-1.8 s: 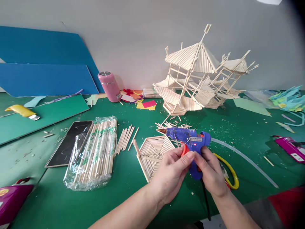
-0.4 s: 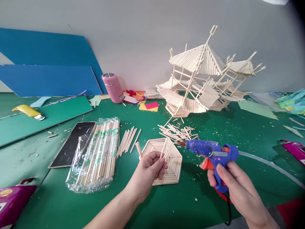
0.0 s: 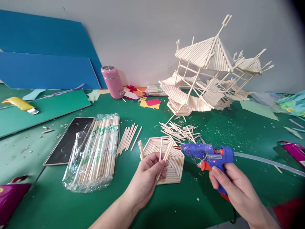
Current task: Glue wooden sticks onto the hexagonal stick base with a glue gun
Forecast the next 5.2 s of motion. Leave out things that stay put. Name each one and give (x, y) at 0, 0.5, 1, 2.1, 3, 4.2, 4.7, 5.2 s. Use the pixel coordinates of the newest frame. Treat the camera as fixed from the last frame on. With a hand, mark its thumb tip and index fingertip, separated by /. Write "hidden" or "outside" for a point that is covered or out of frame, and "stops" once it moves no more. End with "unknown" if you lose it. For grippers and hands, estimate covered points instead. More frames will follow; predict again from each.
blue hot glue gun: (212, 156) (211, 155) (212, 156) (208, 158) (202, 166) (196, 177) (196, 180) (197, 176)
left hand: (168, 160)/(167, 161) (168, 163)/(167, 161) (167, 163)/(166, 160) (165, 165)/(166, 158) (163, 163)/(165, 157) (161, 159)/(163, 155) stops
right hand: (213, 167)/(209, 172) (213, 166)/(213, 178) (213, 167)/(214, 181) (208, 171)/(204, 166) (205, 181)/(199, 173) (202, 195)/(196, 189) (201, 199)/(196, 191) (202, 193)/(197, 187)

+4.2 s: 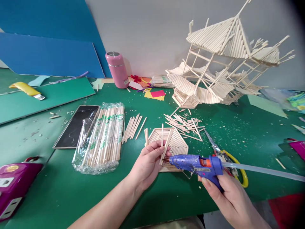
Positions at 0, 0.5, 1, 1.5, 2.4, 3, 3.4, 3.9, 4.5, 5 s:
blue hot glue gun: (201, 165) (201, 169) (203, 164) (206, 158) (208, 137) stops
bundle of glued wooden sticks: (166, 147) (166, 147) (166, 147) (168, 148) (169, 149) (171, 151) (171, 152) (171, 153) (175, 165) (167, 153)
single wooden stick: (162, 138) (162, 138) (163, 138) (164, 139) (162, 141) (165, 141) (164, 141) (165, 142) (172, 155) (182, 136)
left hand: (166, 148)/(168, 144) (167, 148)/(167, 144) (168, 148)/(168, 144) (169, 150)/(169, 146) (168, 149)/(169, 146) (171, 149)/(172, 147) (171, 149)/(172, 147) (169, 150)/(172, 147) (174, 154)/(179, 152) (168, 148)/(169, 145)
right hand: (205, 182)/(200, 177) (205, 186)/(199, 178) (206, 180)/(201, 175) (211, 172)/(204, 169) (201, 157)/(201, 148) (195, 147)/(195, 156) (182, 156)/(185, 146) (203, 146)/(202, 158) (167, 135)/(169, 141) (190, 152)/(187, 143)

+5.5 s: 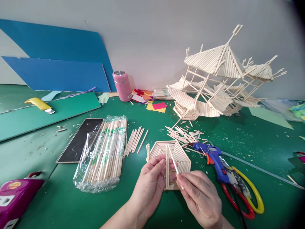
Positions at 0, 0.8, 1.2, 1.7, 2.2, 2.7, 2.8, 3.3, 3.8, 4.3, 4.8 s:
bundle of glued wooden sticks: (167, 167) (167, 169) (168, 169) (167, 169) (174, 178) (178, 178) (178, 178) (181, 171) (182, 175) (181, 209) (180, 205)
left hand: (168, 161)/(168, 157) (169, 162)/(166, 157) (168, 161)/(166, 157) (167, 163)/(167, 158) (179, 171)/(182, 164) (183, 177)/(186, 166) (183, 177)/(187, 168) (185, 182)/(186, 170) (182, 182)/(185, 169) (181, 216)/(188, 203) (181, 213)/(188, 202)
right hand: (183, 184)/(177, 177) (180, 186)/(173, 179) (178, 189)/(172, 178) (181, 191)/(174, 175) (181, 163)/(177, 162) (181, 170)/(179, 170) (181, 170)/(179, 170) (179, 173)/(178, 171) (185, 177)/(178, 171) (182, 216)/(175, 209) (180, 211)/(176, 210)

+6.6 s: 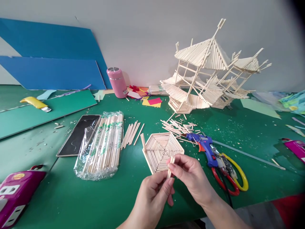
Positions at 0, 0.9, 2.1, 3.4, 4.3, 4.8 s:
bundle of glued wooden sticks: (171, 169) (170, 166) (179, 162) (177, 160) (180, 166) (177, 164)
left hand: (175, 178)/(176, 192) (176, 174)/(174, 192) (185, 180)/(189, 168) (176, 172)/(181, 175) (175, 176)/(182, 172) (178, 180)/(178, 164)
right hand: (169, 166)/(170, 171) (172, 166)/(170, 153) (178, 142)/(176, 148) (176, 164)/(169, 154) (178, 167)/(173, 169) (182, 158)/(177, 162)

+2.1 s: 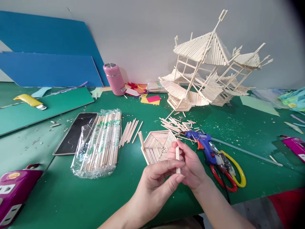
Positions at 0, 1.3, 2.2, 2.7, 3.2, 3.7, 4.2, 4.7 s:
bundle of glued wooden sticks: (178, 160) (175, 158) (178, 164) (175, 162) (173, 160) (172, 159) (170, 162) (170, 162)
left hand: (183, 179)/(187, 166) (174, 170)/(179, 173) (173, 174)/(180, 170) (177, 178)/(176, 162) (178, 166)/(181, 167) (174, 165)/(176, 164) (171, 156)/(176, 168) (173, 155)/(177, 163)
right hand: (176, 140)/(175, 146) (174, 162)/(167, 152) (176, 165)/(171, 167) (180, 157)/(175, 161) (181, 153)/(172, 153) (180, 156)/(172, 149) (176, 151)/(171, 152) (178, 148)/(171, 147)

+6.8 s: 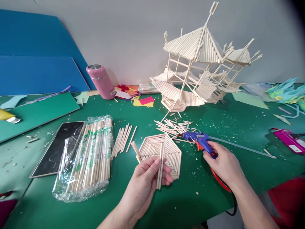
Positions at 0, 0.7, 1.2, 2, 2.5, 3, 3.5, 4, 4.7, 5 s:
blue hot glue gun: (199, 140) (202, 133) (204, 138) (227, 129) (222, 132) (213, 141) (205, 149) (205, 149) (204, 150) (204, 153)
bundle of glued wooden sticks: (160, 165) (160, 165) (166, 132) (172, 126) (172, 146) (164, 160) (161, 162) stops
left hand: (163, 159)/(168, 164) (162, 159)/(167, 163) (168, 129)/(173, 132) (175, 123)/(177, 126) (173, 140)/(177, 143) (165, 154)/(168, 157) (162, 156)/(166, 160) (165, 158)/(166, 162) stops
right hand: (205, 151)/(206, 144) (213, 146)/(209, 136) (216, 151)/(208, 140) (236, 143)/(229, 135) (235, 147)/(224, 137) unknown

